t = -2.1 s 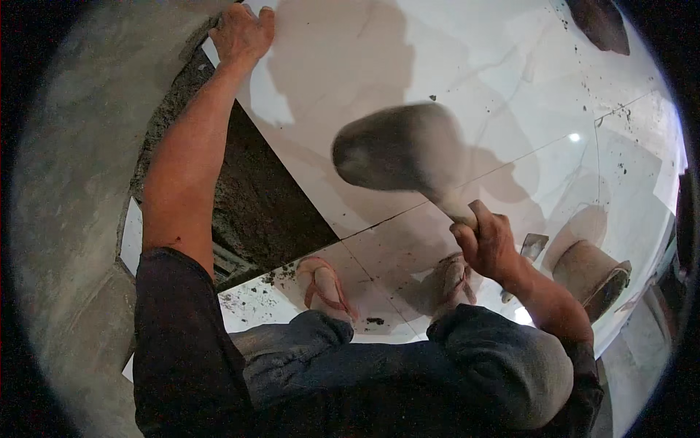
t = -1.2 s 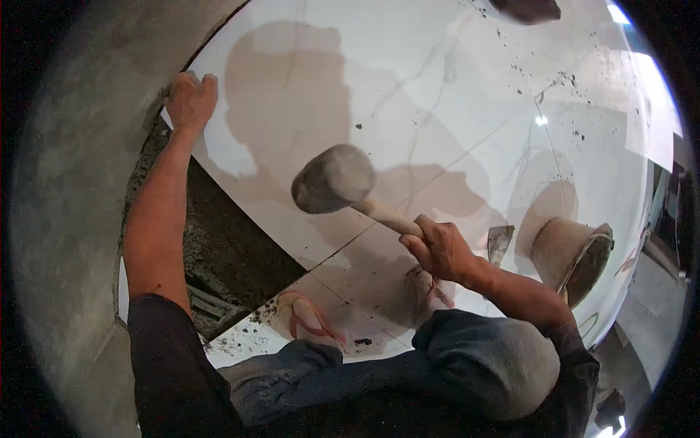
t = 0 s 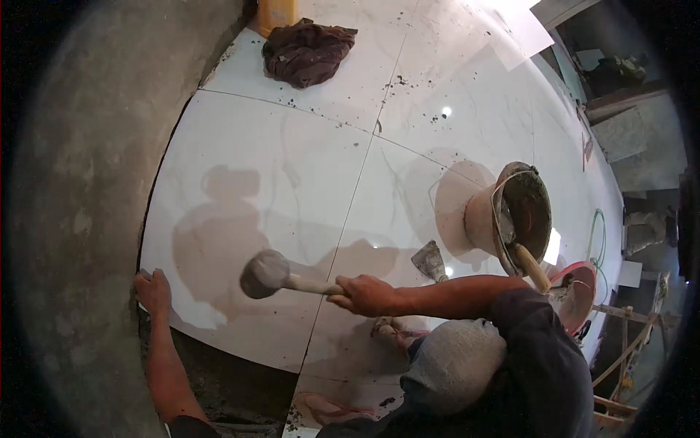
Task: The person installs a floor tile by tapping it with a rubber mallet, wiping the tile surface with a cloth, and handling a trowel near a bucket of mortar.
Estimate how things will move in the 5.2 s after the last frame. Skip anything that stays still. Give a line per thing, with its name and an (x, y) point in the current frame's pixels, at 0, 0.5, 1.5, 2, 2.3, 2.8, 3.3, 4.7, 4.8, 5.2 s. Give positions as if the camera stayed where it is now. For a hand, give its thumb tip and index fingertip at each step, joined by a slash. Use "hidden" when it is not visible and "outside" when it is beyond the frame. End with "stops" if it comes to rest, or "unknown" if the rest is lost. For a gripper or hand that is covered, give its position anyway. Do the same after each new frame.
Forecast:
rubber mallet with wooden handle: (287, 280) (318, 202) (430, 153) (433, 147) (433, 147) (433, 147) (433, 147) (433, 147) (433, 147) (428, 153)
dark brown cloth: (307, 51) (307, 51) (307, 51) (307, 51) (303, 55) (307, 334) (349, 113) (363, 164) (413, 107) (442, 76)
left hand: (157, 272)/(146, 276) (191, 269)/(163, 264) (274, 376)/(263, 344) (192, 392)/(184, 390) (257, 422)/(232, 407) (283, 423)/(246, 400) outside/(246, 422) (411, 300)/(402, 278) (403, 310)/(396, 298) (270, 203)/(240, 186)
right hand: (329, 302)/(340, 293) (349, 238)/(356, 246) (414, 178)/(407, 193) (324, 77)/(355, 51) (288, 88)/(289, 64) (314, 325)/(301, 316) (331, 130)/(351, 98) (416, 130)/(394, 116) (430, 87)/(423, 78) (411, 175)/(434, 171)

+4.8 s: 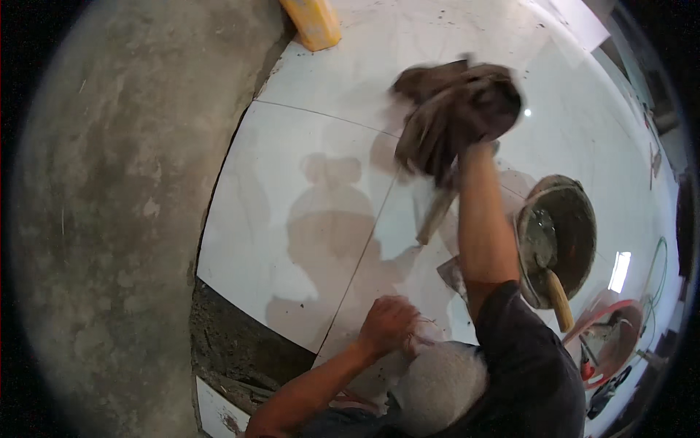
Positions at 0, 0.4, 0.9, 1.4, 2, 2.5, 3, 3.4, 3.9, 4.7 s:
rubber mallet with wooden handle: (444, 199) (459, 158) (366, 170) (332, 218) (313, 220) (276, 254) (299, 258) (308, 221) (311, 240) (327, 246)
dark brown cloth: (454, 113) (486, 78) stops
left hand: (412, 318)/(408, 305) (315, 203)/(289, 186) (278, 148)/(256, 141) (286, 146)/(270, 129) (293, 154)/(297, 127) (310, 153)/(319, 124) (308, 154)/(316, 125) (313, 146)/(312, 119) (356, 139)/(356, 113) unknown
right hand: (453, 94)/(448, 84) (449, 184)/(476, 181) (389, 217)/(397, 217) (385, 243)/(397, 244) (331, 253)/(342, 258) (317, 267)/(325, 265) (332, 267)/(341, 266) (333, 264)/(339, 267) (339, 277)/(345, 279) (341, 282)/(344, 282)

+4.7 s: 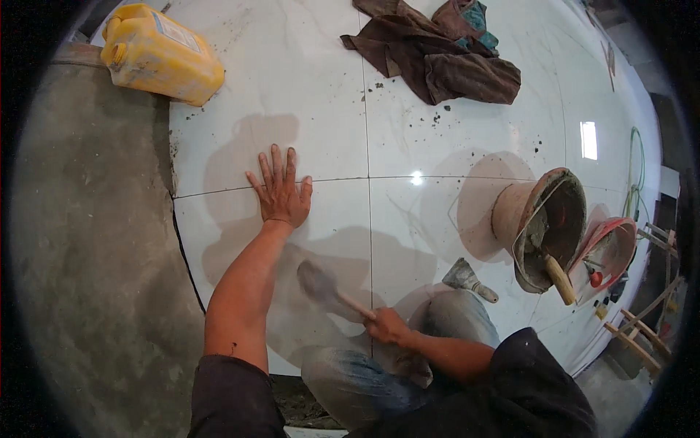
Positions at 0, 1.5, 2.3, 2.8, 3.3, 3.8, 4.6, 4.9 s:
rubber mallet with wooden handle: (332, 293) (342, 225) (342, 239) (349, 252) (344, 261) (344, 271) (339, 270) (331, 290)
right hand: (364, 322)/(365, 318) (370, 280)/(383, 288) (372, 277)/(382, 277) (385, 285)/(391, 284) (375, 297)/(378, 294) (376, 302)/(381, 299) (377, 303)/(382, 302) (365, 315)/(371, 310)

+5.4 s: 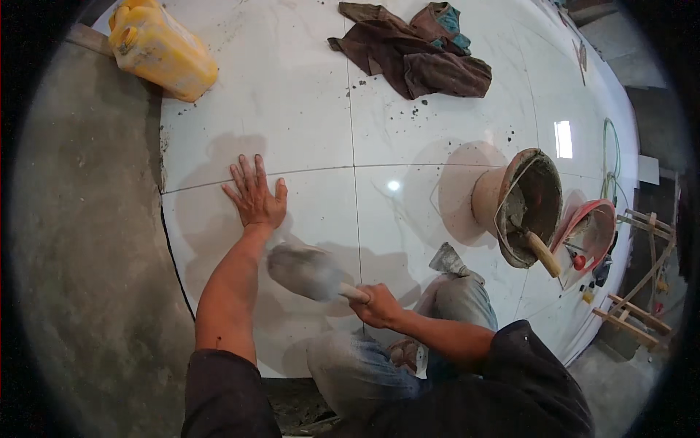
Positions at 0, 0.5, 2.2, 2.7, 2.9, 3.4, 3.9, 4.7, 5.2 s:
rubber mallet with wooden handle: (322, 280) (346, 262) (350, 177) (311, 216) (317, 228) (326, 223) (338, 212) (337, 219) (337, 219)
left hand: (278, 183)/(255, 157) (282, 188)/(259, 162) (294, 295)/(265, 294) (353, 358)/(326, 362) (367, 358)/(337, 363) (376, 332)/(355, 324) (391, 390)/(378, 380) (368, 333)/(353, 321) (367, 370)/(355, 360)
right hand: (350, 304)/(355, 298) (354, 291)/(355, 289) (359, 263)/(366, 270) (359, 273)/(371, 276) (364, 281)/(372, 283) (380, 268)/(394, 258) (387, 262)/(397, 249) (497, 376)/(496, 375) (516, 353)/(516, 354)

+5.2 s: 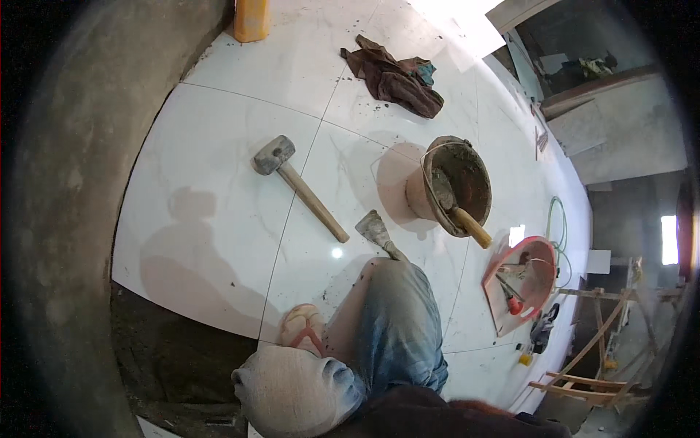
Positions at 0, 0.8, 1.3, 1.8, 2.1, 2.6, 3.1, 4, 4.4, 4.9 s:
rubber mallet with wooden handle: (289, 173) (300, 189) (260, 152) (264, 157) (271, 184) (268, 217) (264, 212) (290, 134) (246, 181) (286, 183)
left hand: (260, 363)/(250, 348) (203, 307)/(209, 322) (203, 313)/(210, 320) (206, 317)/(216, 331) (205, 315)/(214, 329) (209, 315)/(216, 328) (234, 338)/(234, 344) (257, 273)/(234, 255) (274, 299)/(254, 282) (302, 381)/(290, 363)
right hand: (441, 394)/(441, 396) (295, 223)/(300, 238) (271, 201)/(288, 202) (272, 207)/(289, 211) (275, 219)/(288, 223) (287, 235)/(303, 234) (277, 235)/(290, 242) (281, 195)/(290, 209) (267, 211)/(285, 218) (295, 220)/(312, 235)

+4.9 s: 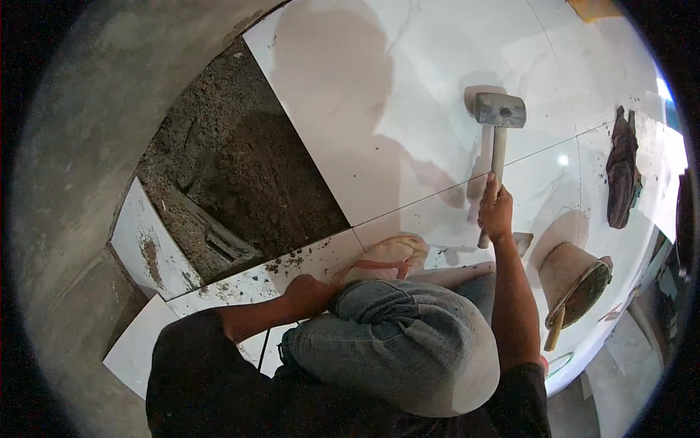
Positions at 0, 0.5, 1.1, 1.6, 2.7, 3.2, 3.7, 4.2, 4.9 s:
rubber mallet with wooden handle: (500, 130) (620, 86) (584, 93) (577, 94) (556, 130) (540, 120) (523, 108) (530, 109) (543, 129)
left hand: (339, 289)/(344, 263) (457, 118)/(459, 78) (478, 51)/(474, 21) (485, 96)/(483, 59) (482, 98)/(481, 69) (474, 98)/(469, 68) (452, 165)/(451, 126) (441, 194)/(463, 165) (441, 194)/(462, 167)
right hand: (490, 175)/(484, 197) (572, 112)/(552, 127) (553, 125)/(546, 140) (542, 128)/(538, 143) (543, 164)/(527, 180) (518, 155)/(508, 163) (503, 153)/(499, 156) (509, 151)/(503, 155) (506, 156)/(503, 155)

